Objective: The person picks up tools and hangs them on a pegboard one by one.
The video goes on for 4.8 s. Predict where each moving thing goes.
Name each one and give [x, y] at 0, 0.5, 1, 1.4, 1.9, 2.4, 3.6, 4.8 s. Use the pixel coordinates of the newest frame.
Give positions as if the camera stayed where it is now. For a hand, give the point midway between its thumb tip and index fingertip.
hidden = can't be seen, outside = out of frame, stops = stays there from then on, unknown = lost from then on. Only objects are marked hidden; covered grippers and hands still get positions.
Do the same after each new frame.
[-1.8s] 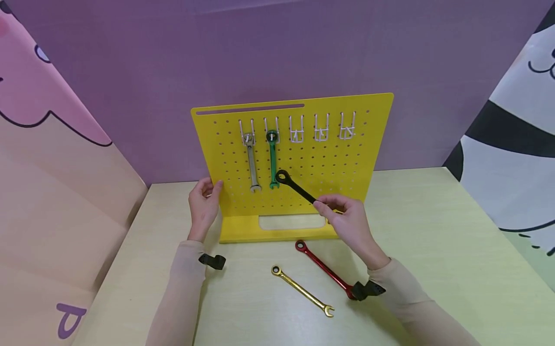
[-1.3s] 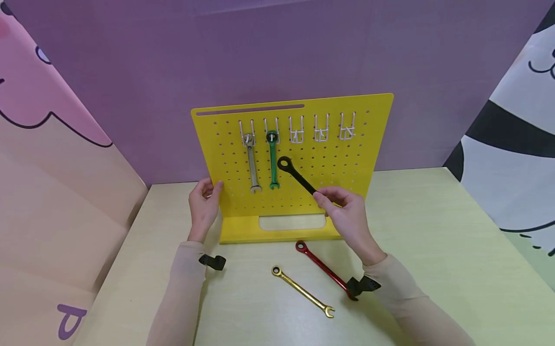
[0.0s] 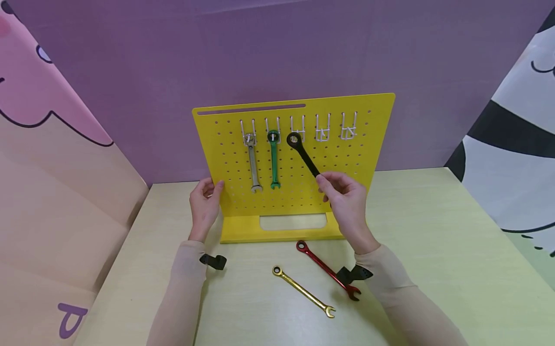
black wrench: [316, 173] [315, 170] [315, 167] [314, 164] [309, 165] [299, 163] stops
right hand: [328, 178] [328, 174] [327, 170] [325, 168] [321, 171] [309, 172] [306, 174] [312, 210]

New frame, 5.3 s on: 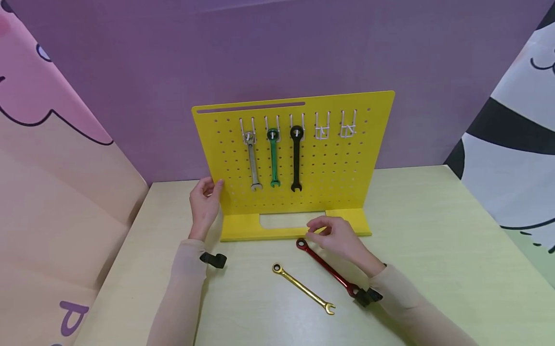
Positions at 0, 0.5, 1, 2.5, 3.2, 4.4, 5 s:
red wrench: [328, 267] [328, 267] [327, 267] [332, 263] [328, 247] [327, 203] [322, 187]
right hand: [316, 230] [327, 256] [329, 263] [333, 256] [331, 241] [333, 201] [330, 183]

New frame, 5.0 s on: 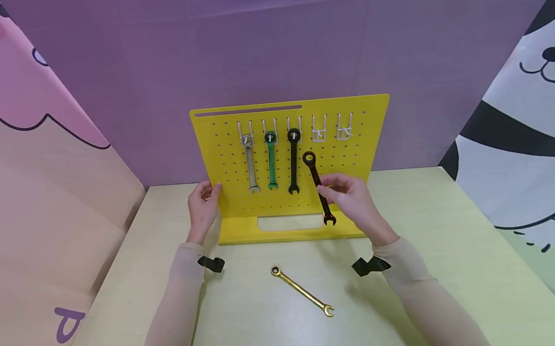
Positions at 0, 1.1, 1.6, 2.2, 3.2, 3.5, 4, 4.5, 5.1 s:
red wrench: [319, 188] [323, 170] [321, 165] [318, 161] stops
right hand: [327, 185] [331, 166] [329, 162] [327, 161] [325, 165] [321, 173] [297, 226] [294, 262] [296, 279]

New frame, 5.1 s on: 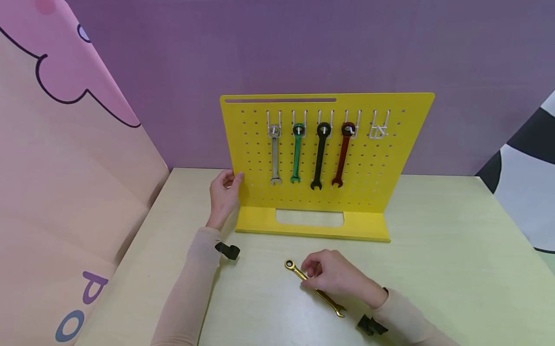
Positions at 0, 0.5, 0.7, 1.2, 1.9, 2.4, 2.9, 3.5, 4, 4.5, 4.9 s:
gold wrench: [315, 287] [314, 288] [315, 287] [316, 281] [314, 276] [314, 261] [323, 238] [340, 218] [360, 199] [376, 180] [383, 169]
right hand: [312, 276] [314, 280] [315, 280] [317, 273] [314, 268] [314, 252] [325, 230] [344, 208] [365, 190] [381, 172] [386, 162]

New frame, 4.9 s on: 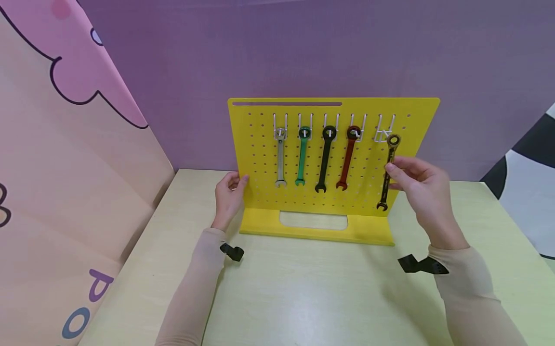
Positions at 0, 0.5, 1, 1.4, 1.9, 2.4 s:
gold wrench: [388, 172] [383, 168] [379, 164] [374, 159] stops
right hand: [391, 165] [388, 159] [385, 155] [381, 156] [384, 161] [382, 168]

